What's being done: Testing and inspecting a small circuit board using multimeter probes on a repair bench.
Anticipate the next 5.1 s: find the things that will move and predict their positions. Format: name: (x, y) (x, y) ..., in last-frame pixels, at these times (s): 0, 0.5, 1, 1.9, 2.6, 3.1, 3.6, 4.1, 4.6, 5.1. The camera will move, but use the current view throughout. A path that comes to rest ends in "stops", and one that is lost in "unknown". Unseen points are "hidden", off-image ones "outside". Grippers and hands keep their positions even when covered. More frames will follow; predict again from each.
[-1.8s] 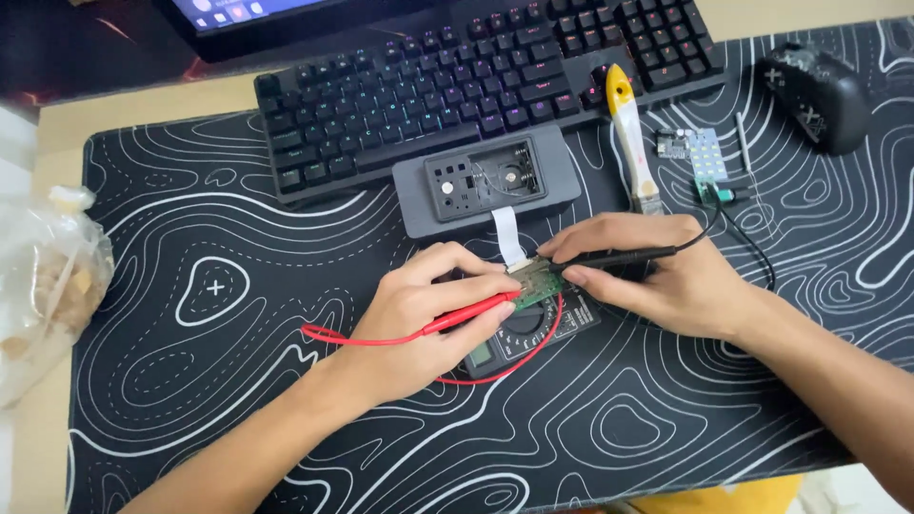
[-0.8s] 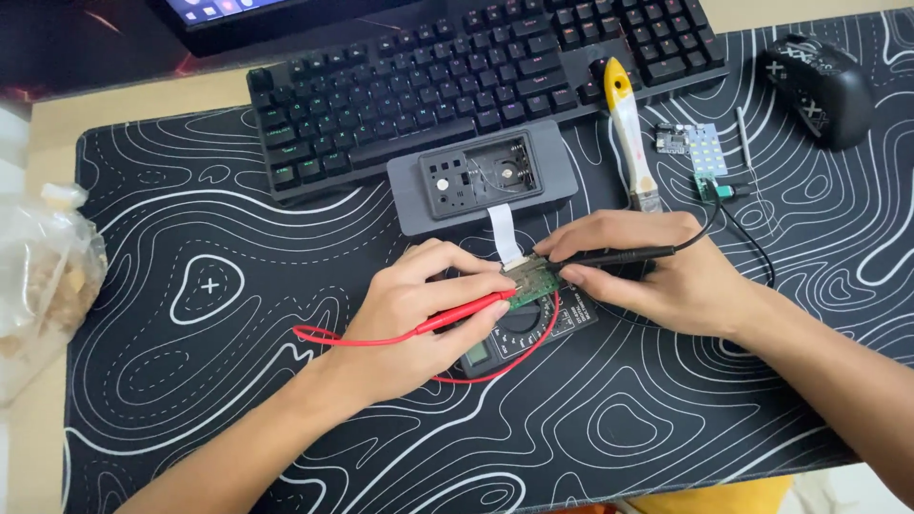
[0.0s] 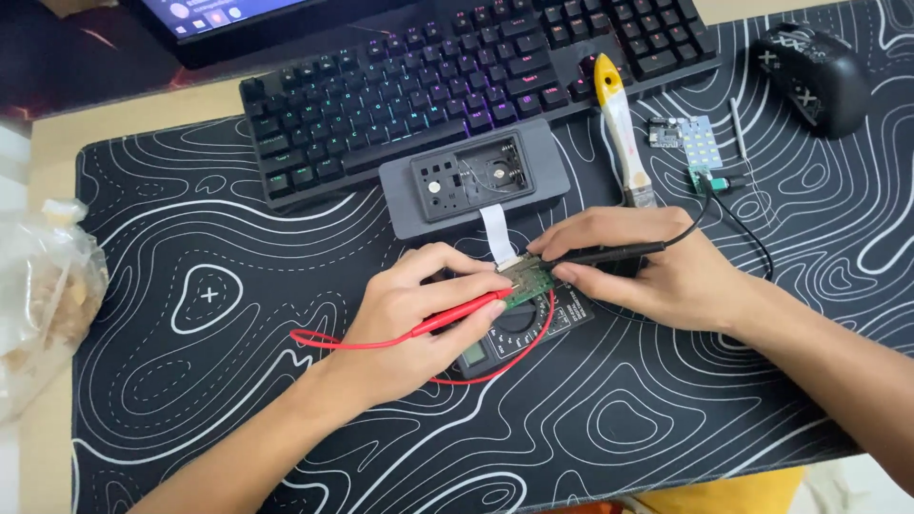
black multimeter probe: (613, 253) (612, 254) (611, 254) (601, 263) (611, 280) stops

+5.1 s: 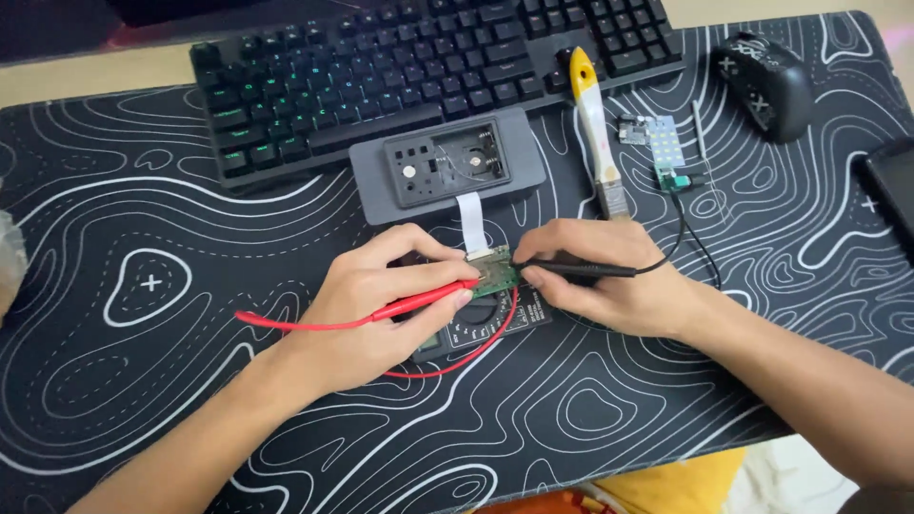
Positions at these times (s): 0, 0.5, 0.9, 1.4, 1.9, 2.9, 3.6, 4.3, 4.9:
black multimeter probe: (584, 268) (586, 268) (587, 267) (586, 267) (577, 244) (584, 263) (586, 256) stops

